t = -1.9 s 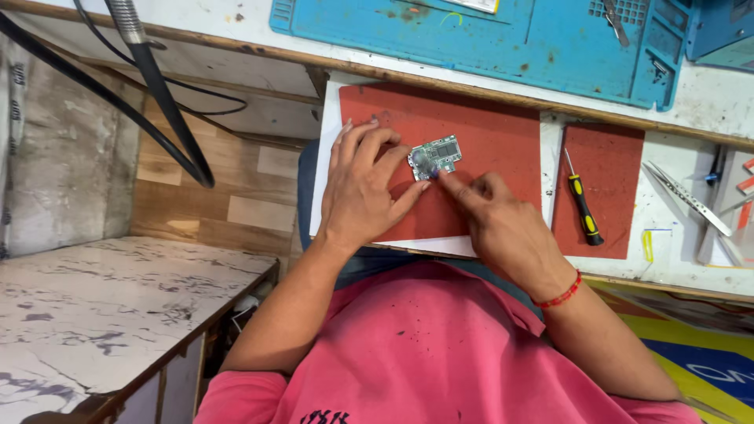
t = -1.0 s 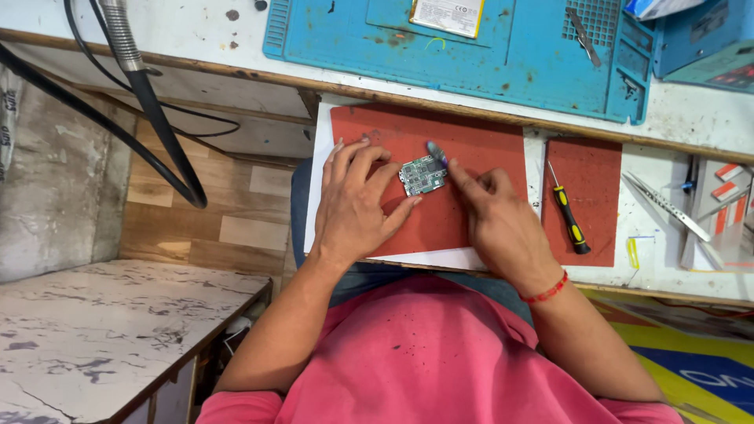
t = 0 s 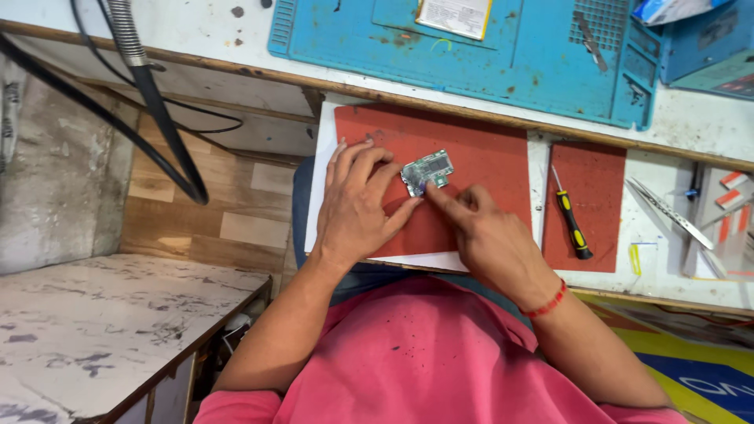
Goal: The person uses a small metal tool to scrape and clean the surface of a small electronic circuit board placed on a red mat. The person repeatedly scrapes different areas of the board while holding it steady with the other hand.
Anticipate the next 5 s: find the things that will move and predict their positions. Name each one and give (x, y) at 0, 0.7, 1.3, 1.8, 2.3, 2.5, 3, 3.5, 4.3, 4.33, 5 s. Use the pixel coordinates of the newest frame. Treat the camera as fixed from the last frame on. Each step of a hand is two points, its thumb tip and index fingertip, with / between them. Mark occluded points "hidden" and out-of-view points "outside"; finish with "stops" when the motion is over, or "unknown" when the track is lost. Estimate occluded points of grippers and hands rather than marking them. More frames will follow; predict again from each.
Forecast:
small purple-handled cleaning brush: (421, 178) (420, 190) (441, 169) (438, 163) (441, 162) (432, 186) (437, 177) (441, 164) (427, 177) (420, 189) (423, 185)
left hand: (417, 202)/(398, 165) (409, 207)/(395, 169) (412, 208)/(392, 182) (414, 207)/(395, 174) (413, 207)/(398, 172) (412, 206)/(397, 173) (413, 206)/(398, 173) stops
right hand: (463, 219)/(432, 185) (467, 228)/(433, 195) (486, 224)/(460, 183) (478, 213)/(456, 175) (479, 212)/(458, 177) (471, 224)/(444, 187) (479, 223)/(452, 185) (480, 214)/(457, 176) (473, 228)/(441, 185) (472, 229)/(440, 187) (467, 230)/(434, 187)

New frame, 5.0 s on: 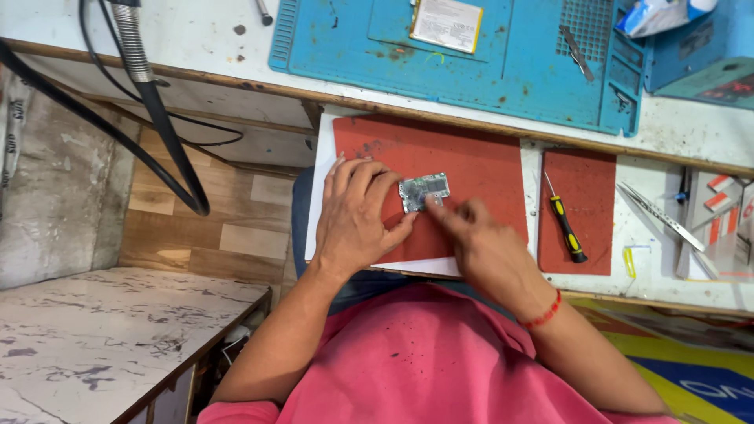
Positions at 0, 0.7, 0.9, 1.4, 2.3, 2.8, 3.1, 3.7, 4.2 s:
small purple-handled cleaning brush: (421, 196) (442, 175) (445, 175) (440, 177) (427, 184) (433, 174) (441, 175) (418, 197) (418, 199)
right hand: (463, 239)/(431, 197) (483, 233)/(456, 187) (487, 240)/(459, 191) (475, 233)/(455, 192) (470, 231)/(442, 194) (474, 223)/(450, 187) (474, 234)/(452, 194) (459, 236)/(434, 203) (457, 235)/(429, 202)

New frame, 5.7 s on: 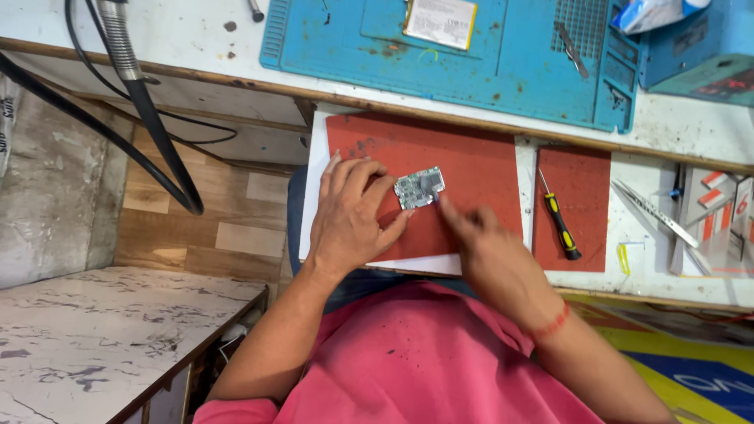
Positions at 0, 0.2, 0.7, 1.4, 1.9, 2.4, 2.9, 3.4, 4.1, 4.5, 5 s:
small purple-handled cleaning brush: (430, 188) (429, 191) (423, 167) (434, 164) (427, 164) (434, 163) (432, 163) (429, 170) (426, 170) (409, 200) (411, 199)
right hand: (468, 240)/(441, 191) (468, 237)/(441, 189) (463, 236)/(441, 189) (474, 216)/(453, 178) (468, 216)/(444, 175) (472, 213)/(450, 175) (469, 218)/(448, 177) (463, 221)/(440, 182) (463, 219)/(440, 184) (451, 236)/(417, 198) (457, 231)/(421, 191)

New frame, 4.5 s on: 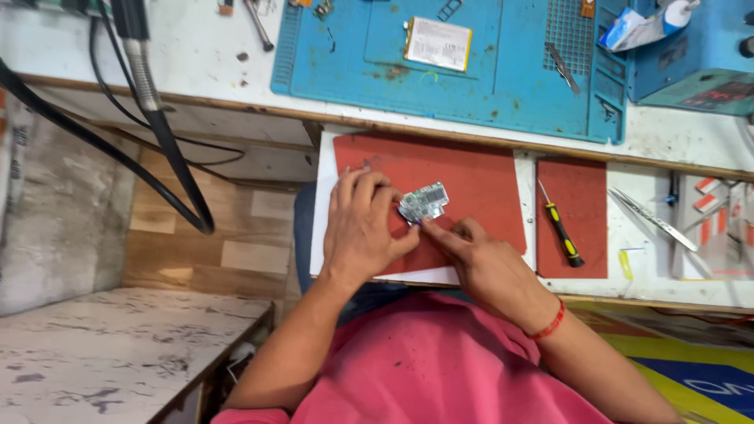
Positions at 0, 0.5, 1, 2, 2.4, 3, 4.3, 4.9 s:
small purple-handled cleaning brush: (413, 213) (415, 212) (419, 208) (412, 207) (420, 206) (427, 184) (434, 185) (415, 205)
right hand: (456, 247)/(421, 211) (461, 242)/(425, 205) (461, 245)/(429, 210) (454, 241)/(422, 207) (468, 242)/(436, 208) (471, 229)/(446, 194) (481, 232)/(453, 194) (464, 243)/(431, 210)

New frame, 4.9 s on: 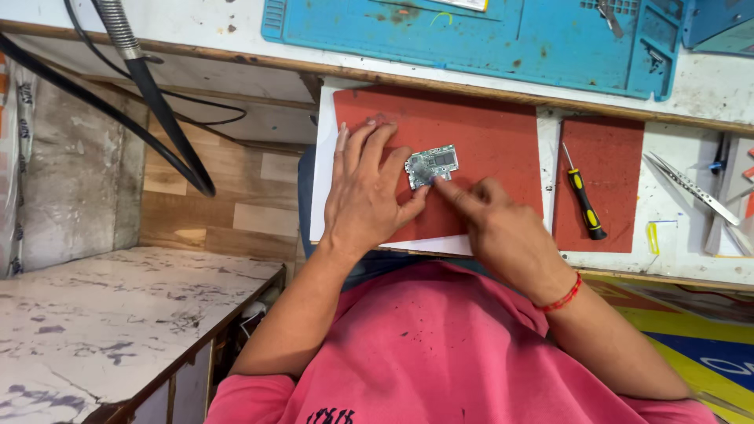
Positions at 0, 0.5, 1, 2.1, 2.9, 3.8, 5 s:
small purple-handled cleaning brush: (425, 173) (428, 174) (418, 179) (449, 143) (448, 145) (439, 172) (442, 160)
left hand: (423, 190)/(405, 150) (421, 192)/(406, 152) (420, 190)/(412, 128) (426, 191)/(406, 157) stops
right hand: (475, 215)/(442, 179) (476, 217)/(442, 178) (457, 213)/(433, 180) (487, 193)/(466, 156) (489, 200)/(463, 162) (481, 211)/(449, 174) (487, 206)/(455, 169)

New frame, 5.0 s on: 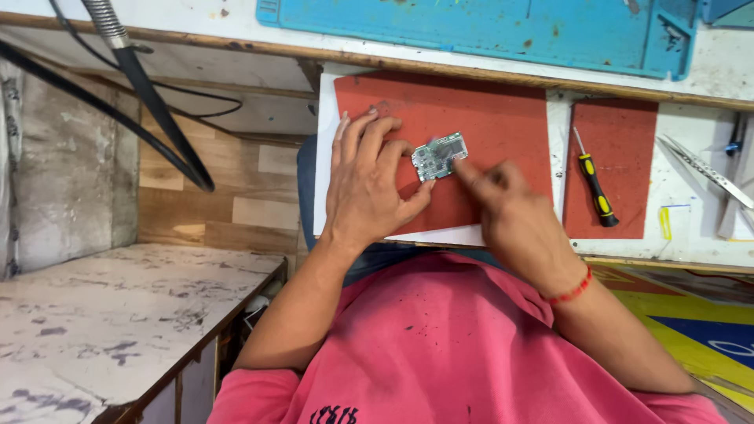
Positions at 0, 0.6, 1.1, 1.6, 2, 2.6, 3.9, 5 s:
small purple-handled cleaning brush: (444, 153) (435, 161) (442, 147) (445, 147) (434, 168) (431, 167) (439, 163) (461, 125)
right hand: (490, 201)/(458, 163) (480, 215)/(448, 168) (491, 204)/(459, 159) (490, 197)/(463, 155) (476, 213)/(454, 177) (476, 212)/(449, 169) (487, 212)/(451, 167) (492, 191)/(474, 147)

